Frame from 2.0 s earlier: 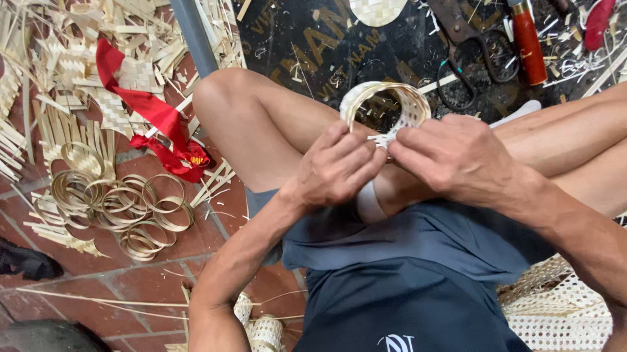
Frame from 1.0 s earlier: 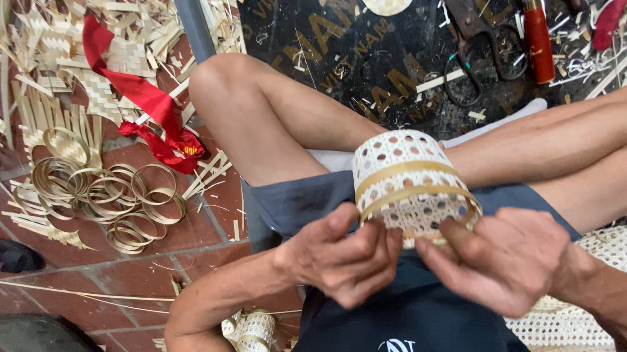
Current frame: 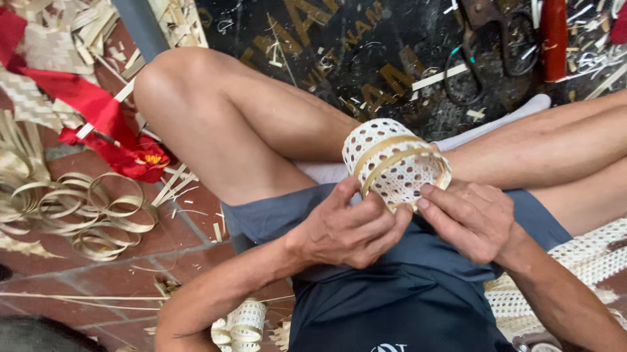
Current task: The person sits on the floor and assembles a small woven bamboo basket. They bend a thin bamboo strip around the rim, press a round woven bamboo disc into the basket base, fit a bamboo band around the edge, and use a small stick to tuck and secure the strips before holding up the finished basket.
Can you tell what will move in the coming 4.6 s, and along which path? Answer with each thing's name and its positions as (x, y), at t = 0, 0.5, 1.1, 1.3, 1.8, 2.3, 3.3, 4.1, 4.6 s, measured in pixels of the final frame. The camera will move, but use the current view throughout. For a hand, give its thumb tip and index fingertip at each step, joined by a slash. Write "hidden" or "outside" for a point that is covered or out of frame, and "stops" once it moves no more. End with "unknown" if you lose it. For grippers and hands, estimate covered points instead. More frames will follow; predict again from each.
small woven bamboo basket: (394, 163) (401, 117) (391, 131) (390, 131) (388, 129) (386, 128) (381, 128) (374, 106) (388, 115)
left hand: (388, 229)/(405, 207) (381, 193)/(397, 171) (366, 192)/(371, 184) (370, 192)/(372, 187) (366, 186)/(386, 163) (367, 169)/(382, 154) (367, 171)/(384, 157) (393, 153)/(403, 135) (371, 85)/(373, 52)
right hand: (429, 206)/(426, 199) (437, 175)/(426, 157) (414, 185)/(411, 176) (410, 184)/(410, 176) (414, 192)/(405, 169) (411, 180)/(409, 165) (410, 178)/(419, 173) (412, 105)/(412, 70) (393, 94)/(414, 86)

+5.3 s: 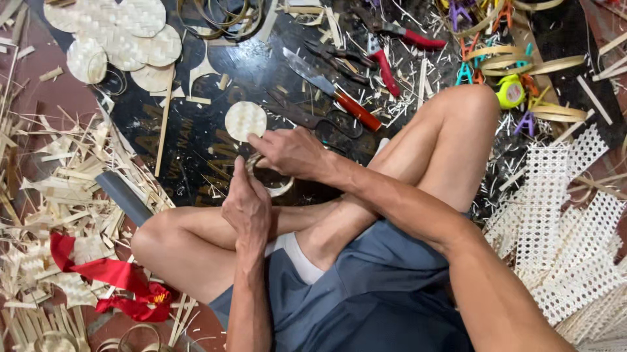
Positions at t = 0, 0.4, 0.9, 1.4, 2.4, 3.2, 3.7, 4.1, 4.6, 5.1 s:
small woven bamboo basket: (271, 176) (278, 182) (277, 180) (285, 181) (268, 161) (269, 161) (268, 165) (275, 167) (262, 159) (263, 164)
left hand: (249, 176)/(239, 159) (257, 176)/(250, 161) (262, 182)/(249, 162) (265, 162)/(263, 159) (250, 169)/(239, 160) (251, 167)/(240, 158) (250, 164)/(244, 155) (251, 169)/(260, 163) (247, 172)/(246, 160) (250, 177)/(245, 174)
right hand: (264, 160)/(263, 150) (268, 160)/(276, 159) (279, 161)/(284, 160) (282, 156)/(286, 153) (282, 154)/(278, 139) (268, 140)/(277, 141) (262, 141)/(275, 142) (265, 141)/(278, 142) (258, 147)/(266, 146) (278, 157)/(282, 146)

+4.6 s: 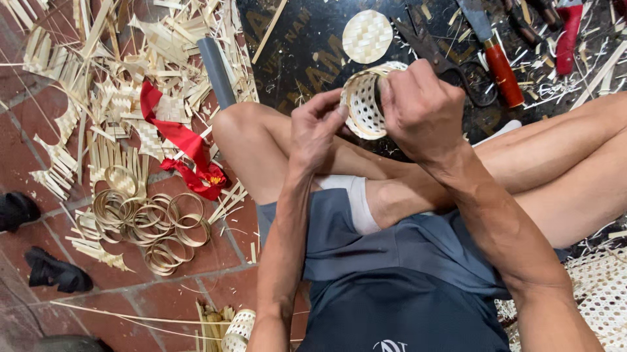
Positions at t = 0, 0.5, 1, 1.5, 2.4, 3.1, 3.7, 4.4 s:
small woven bamboo basket: (372, 100) (363, 105) (356, 80) (359, 70) (351, 78) (367, 84) (367, 87) (373, 82)
round woven bamboo disc: (367, 36) (367, 36) (367, 36) (367, 36) (401, 27) (366, 86) (366, 87) (373, 82)
left hand: (345, 107)/(347, 93) (342, 113)/(338, 107) (330, 89)/(323, 81) (348, 98)/(334, 87) (326, 90)/(323, 75) (340, 98)/(338, 76) (342, 98)/(341, 76) (360, 101)/(342, 75)
right hand: (382, 83)/(392, 87) (384, 104)/(394, 93) (373, 97)/(385, 64) (378, 94)/(386, 61) (425, 10)/(423, 1) (389, 78)/(388, 72) (384, 79)/(389, 67) (374, 88)/(393, 67)

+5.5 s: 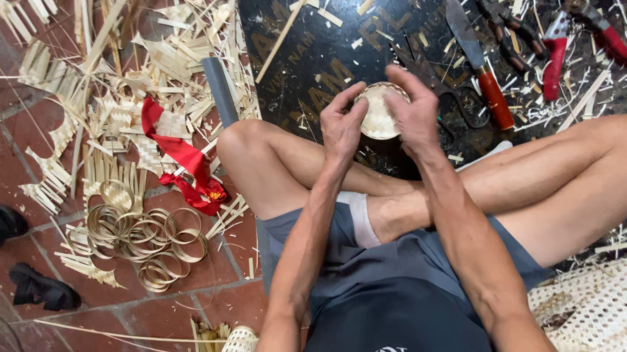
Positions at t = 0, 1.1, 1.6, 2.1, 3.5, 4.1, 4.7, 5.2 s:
small woven bamboo basket: (382, 110) (387, 157) stops
round woven bamboo disc: (381, 110) (374, 92) (374, 92) (374, 92) hidden hidden hidden hidden
thin bamboo strip: (280, 38) (280, 38) (280, 38) (280, 38) (258, 83) (348, 129) (489, 95) (499, 174)
grey plastic pipe: (220, 91) (220, 91) (214, 86) (188, 75) (171, 95) (171, 95) (146, 116) (353, 182)
left hand: (364, 100)/(361, 85) (322, 70)/(311, 54) (229, 105)/(210, 102) (204, 92)/(184, 82) (198, 86)/(198, 57) (295, 86)/(296, 70) (163, 107)/(163, 102) (343, 187)/(367, 161)
right hand: (388, 93)/(392, 70) (418, 79)/(412, 70) outside unknown

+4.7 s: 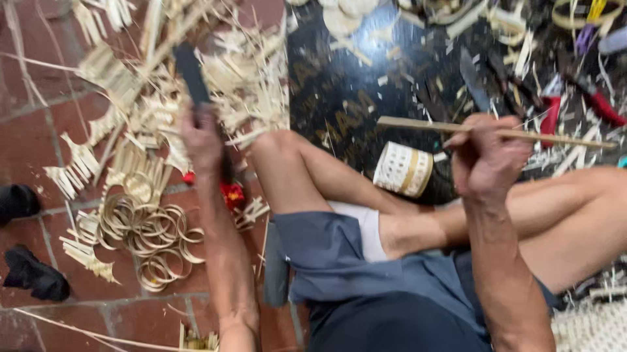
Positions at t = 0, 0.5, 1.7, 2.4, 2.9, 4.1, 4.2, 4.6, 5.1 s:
thin bamboo strip: (495, 132) (502, 199) (442, 222) (440, 255) hidden (373, 212) (347, 184) (330, 111) (335, 143)
grey plastic pipe: (203, 112) (382, 183) (465, 324) (438, 237) (364, 239) (375, 212) (352, 179) (253, 125) (284, 121)
left hand: (213, 109)/(211, 106) (366, 193)/(385, 178) (418, 310)/(427, 296) (415, 246)/(436, 255) (402, 249)/(417, 228) (367, 216)/(380, 200) (347, 197)/(350, 181) (255, 141)/(257, 137) (310, 143)/(315, 134)
right hand: (481, 122)/(481, 130) (483, 189)/(478, 186) (438, 185)/(424, 183) (504, 242)/(482, 247) (417, 243)/(411, 236) (371, 202)/(374, 167) (371, 177)/(363, 142) (337, 153)/(337, 149) (342, 168)/(340, 161)

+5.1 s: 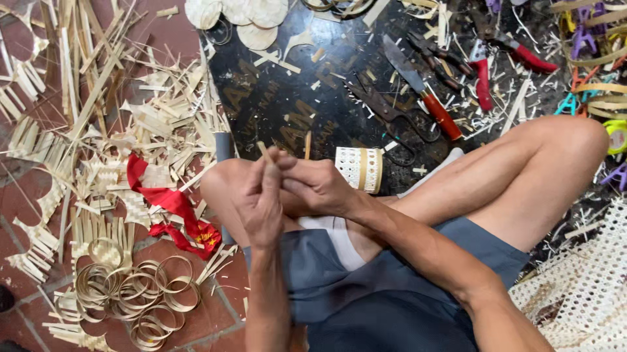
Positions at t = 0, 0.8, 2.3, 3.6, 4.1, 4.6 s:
thin bamboo strip: (279, 156) (292, 157) (242, 184) (266, 170) (269, 164) (256, 196)
dark-handled pliers: (440, 62) (350, 140) (380, 155) (317, 192) (384, 103) (434, 44)
left hand: (251, 166)/(254, 155) (290, 165)/(297, 155) (174, 178)/(179, 159) (293, 182)/(292, 185) (262, 178)/(266, 181) (173, 201)/(190, 190)
right hand: (289, 182)/(285, 175) (377, 145)/(362, 136) (381, 161)/(382, 152) (331, 210)/(338, 199) (388, 109)/(392, 104) (384, 153)/(371, 137)

